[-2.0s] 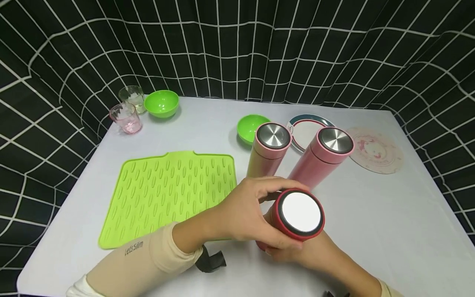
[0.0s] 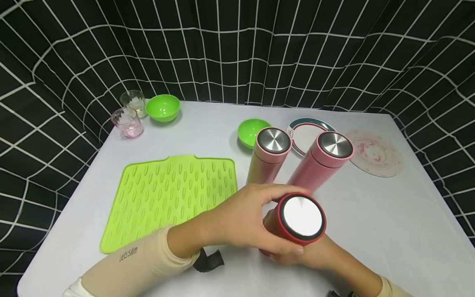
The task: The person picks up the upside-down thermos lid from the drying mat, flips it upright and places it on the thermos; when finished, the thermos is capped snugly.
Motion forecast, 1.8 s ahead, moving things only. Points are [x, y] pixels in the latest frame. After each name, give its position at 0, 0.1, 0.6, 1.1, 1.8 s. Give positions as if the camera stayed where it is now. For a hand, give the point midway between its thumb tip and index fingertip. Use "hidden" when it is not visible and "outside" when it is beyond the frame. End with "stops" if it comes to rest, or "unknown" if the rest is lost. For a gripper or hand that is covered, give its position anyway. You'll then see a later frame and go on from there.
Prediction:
red thermos lid with steel top: [301, 218] [299, 218] [304, 220] [312, 221] [397, 165]
red thermos body: [275, 230] [274, 229] [276, 234] [284, 235] [357, 190]
left hand: [310, 222] [310, 223] [308, 223] [301, 225] [231, 227]
right hand: [275, 248] [278, 250] [272, 247] [282, 242] [347, 195]

